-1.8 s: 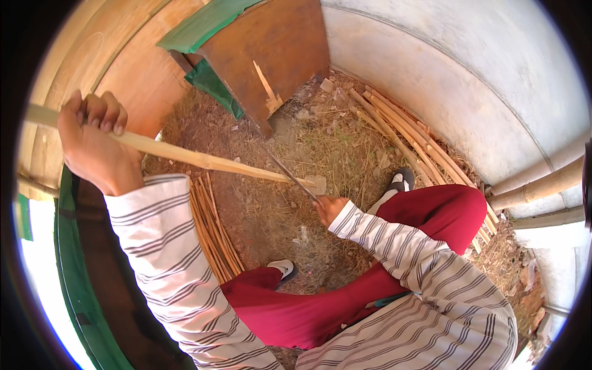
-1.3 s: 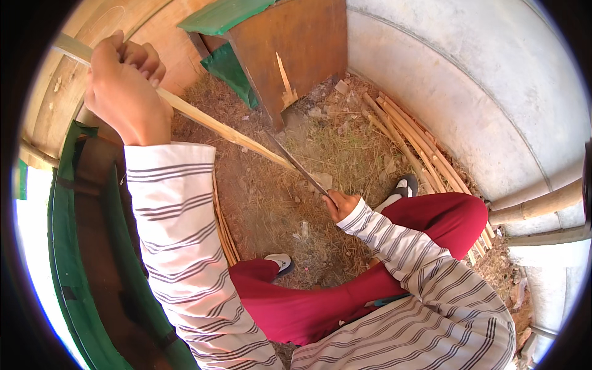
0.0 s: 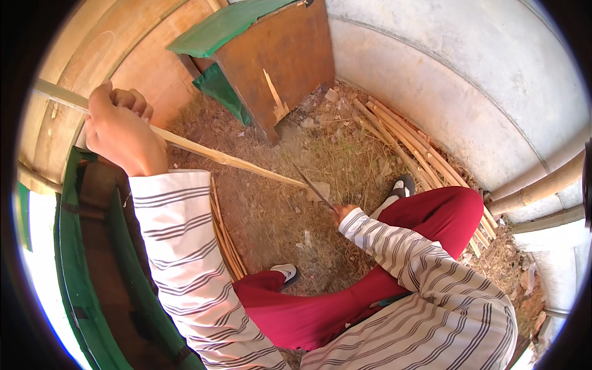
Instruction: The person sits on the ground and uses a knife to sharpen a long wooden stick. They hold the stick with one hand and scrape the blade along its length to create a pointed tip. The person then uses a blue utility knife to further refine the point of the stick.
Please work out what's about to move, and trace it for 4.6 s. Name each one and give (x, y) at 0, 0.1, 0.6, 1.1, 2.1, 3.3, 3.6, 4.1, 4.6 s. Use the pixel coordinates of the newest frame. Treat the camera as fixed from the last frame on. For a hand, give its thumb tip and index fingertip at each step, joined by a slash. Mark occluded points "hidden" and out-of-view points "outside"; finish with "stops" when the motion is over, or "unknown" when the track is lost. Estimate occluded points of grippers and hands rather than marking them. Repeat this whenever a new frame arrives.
long split bamboo stick: (215, 155) (214, 154) (209, 161) (215, 158) (206, 161) (214, 157) (197, 196) (171, 241) (183, 237)
long metal machete: (316, 191) (291, 170) (315, 182) (318, 193) (312, 181) (330, 190) (331, 173) (496, 141) hidden
left hand: (111, 82)/(118, 103) (104, 84)/(111, 104) (101, 95)/(105, 117) (101, 89)/(111, 104) (97, 107)/(104, 118) (95, 104)/(104, 119) (67, 182)/(83, 204) (92, 296)/(107, 300) (121, 290)/(136, 293)
right hand: (334, 211)/(337, 208) (325, 208)/(327, 207) (334, 202)/(338, 202) (332, 211)/(333, 205) (330, 205)/(332, 202) (339, 211)/(343, 213) (346, 194)/(349, 196) (500, 182)/(499, 182) (455, 264)/(453, 272)

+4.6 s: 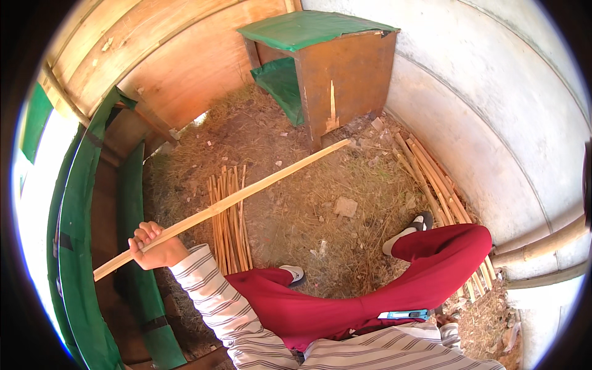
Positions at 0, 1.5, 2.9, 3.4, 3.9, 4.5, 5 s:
long split bamboo stick: (218, 207) (228, 217) (255, 218) (306, 158) (356, 39) (314, 105) (308, 144)
blue utility knife: (403, 314) (403, 314) (335, 203) (382, 157) (397, 15) (359, 106) (324, 177)
left hand: (130, 238)/(145, 246) (137, 248)/(147, 254) (160, 256)/(167, 257) (180, 241)/(191, 236) (31, 176)/(37, 167) (269, 183)/(244, 136) (246, 242)/(236, 226)
right hand: (449, 303)/(446, 311) (446, 288)/(450, 283) (337, 168)/(331, 174) (384, 127)/(382, 125) outside (351, 71)/(344, 72) (306, 146)/(301, 148)

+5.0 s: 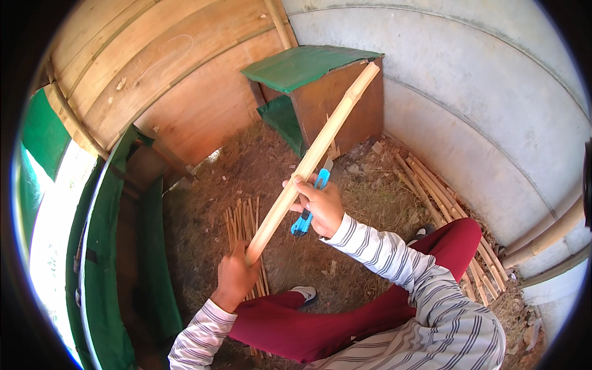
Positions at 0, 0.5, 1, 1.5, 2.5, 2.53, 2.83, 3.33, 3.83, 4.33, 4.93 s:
long split bamboo stick: (301, 176) (289, 222) (282, 214) (223, 192) (307, 246) (305, 249) (312, 249) (318, 259) (317, 266) (328, 269) (327, 267)
blue utility knife: (312, 201) (348, 201) (355, 211) (354, 227) (354, 221) (350, 223) (334, 231) (334, 247) (335, 244) (356, 214) (372, 182)
left hand: (256, 258)/(247, 246) (294, 264)/(272, 241) (301, 221)/(289, 213) (237, 168)/(243, 183) (307, 281)/(299, 285) (311, 281)/(301, 285) (323, 275)/(312, 281) (329, 277)/(321, 286) (327, 283)/(323, 288) (331, 299)/(325, 302) (331, 297)/(322, 301)
right hand: (297, 178)/(294, 179) (346, 177)/(342, 177) (357, 189)/(351, 189) (345, 213)/(342, 212) (353, 228)/(353, 214) (352, 229)/(351, 216) (337, 237)/(337, 225) (336, 251)/(341, 244) (335, 249)/(341, 241) (355, 217)/(361, 213) (373, 184)/(383, 187)

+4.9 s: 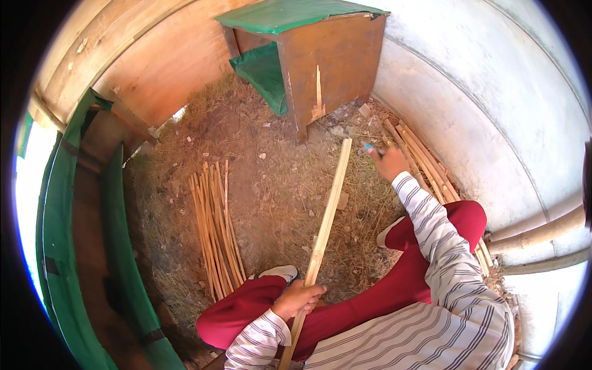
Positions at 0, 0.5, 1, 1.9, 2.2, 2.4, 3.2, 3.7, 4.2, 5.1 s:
long split bamboo stick: (318, 252) (309, 248) (317, 240) (314, 242) (316, 244) (316, 248) (338, 260) (328, 258) (315, 252) (336, 253)
blue utility knife: (371, 149) (345, 215) (339, 216) (335, 232) (332, 235) (333, 235) (376, 172) (360, 197) (333, 242) (377, 181)
left hand: (324, 288)/(315, 293) (324, 269)/(312, 277) (330, 269)/(324, 273) (328, 259)/(322, 264) (328, 261)/(320, 268) (328, 264)/(322, 270) (340, 287)/(334, 293) (340, 277)/(331, 284) (329, 270)/(324, 275) (337, 285)/(331, 288)
right hand: (372, 152)/(381, 155) (337, 218)/(336, 224) (322, 219)/(320, 217) (339, 237)/(339, 227) (335, 241)/(339, 231) (335, 241)/(340, 231) (372, 174)/(379, 176) (358, 202)/(360, 201) (334, 248)/(339, 238) (371, 183)/(381, 186)

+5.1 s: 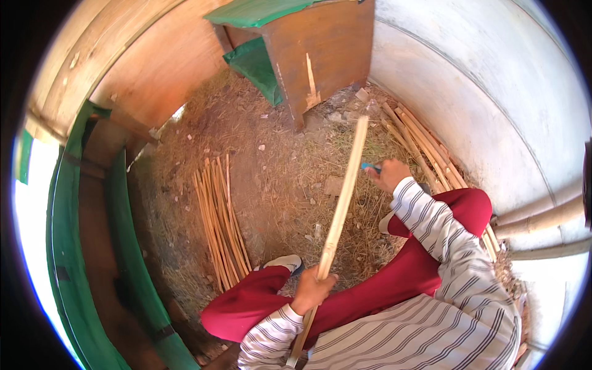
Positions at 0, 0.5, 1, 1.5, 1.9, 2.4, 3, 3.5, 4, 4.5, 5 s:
long split bamboo stick: (331, 243) (312, 243) (311, 247) (325, 255) (309, 234) (312, 241) (329, 251) (319, 240) (320, 240) (320, 238) (337, 257)
blue utility knife: (370, 167) (329, 226) (327, 213) (357, 159) (338, 191) (325, 232) (347, 187) (339, 197) (334, 234) (334, 231) (364, 154)
left hand: (334, 275)/(328, 278) (325, 266)/(319, 267) (325, 271)/(320, 272) (333, 290)/(326, 291) (327, 272)/(316, 273) (330, 270)/(319, 275) (338, 281)/(329, 281) (334, 273)/(325, 275) (334, 269)/(325, 271) (336, 268)/(327, 269) (343, 290)/(334, 291)
right hand: (364, 169)/(375, 172) (330, 230)/(332, 222) (328, 215)/(334, 209) (350, 164)/(359, 163) (338, 195)/(342, 193) (325, 237)/(328, 229) (343, 193)/(350, 189) (341, 200)/(345, 200) (334, 240)/(339, 234) (333, 236)/(339, 228) (362, 155)/(371, 158)

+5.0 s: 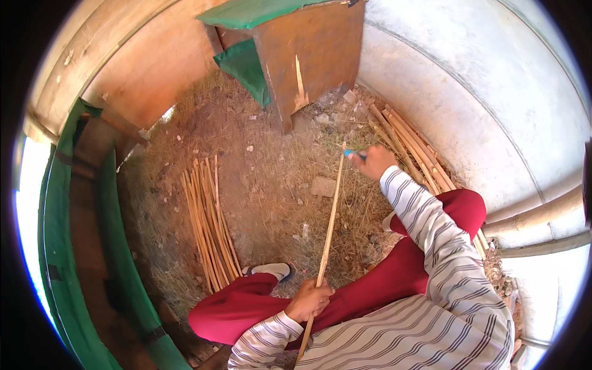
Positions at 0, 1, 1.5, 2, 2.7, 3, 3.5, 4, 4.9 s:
long split bamboo stick: (326, 254) (308, 245) (312, 258) (302, 262) (303, 245) (301, 245) (297, 244) (301, 247) (296, 249)
blue utility knife: (353, 154) (319, 229) (328, 186) (354, 139) (318, 233) (316, 227) (313, 222) (318, 203) (315, 202)
left hand: (332, 287)/(323, 288) (322, 274)/(313, 276) (323, 289)/(315, 290) (315, 294)/(307, 298) (317, 260)/(311, 271) (315, 263)/(310, 267) (311, 263)/(308, 267) (314, 268)/(311, 270) (309, 265)/(300, 274)
right hand: (351, 154)/(360, 157) (320, 234)/(327, 227) (327, 190)/(335, 185) (352, 143)/(365, 148) (320, 238)/(328, 232) (317, 234)/(322, 224) (314, 225)/(322, 217) (318, 203)/(327, 199) (323, 206)/(319, 207)

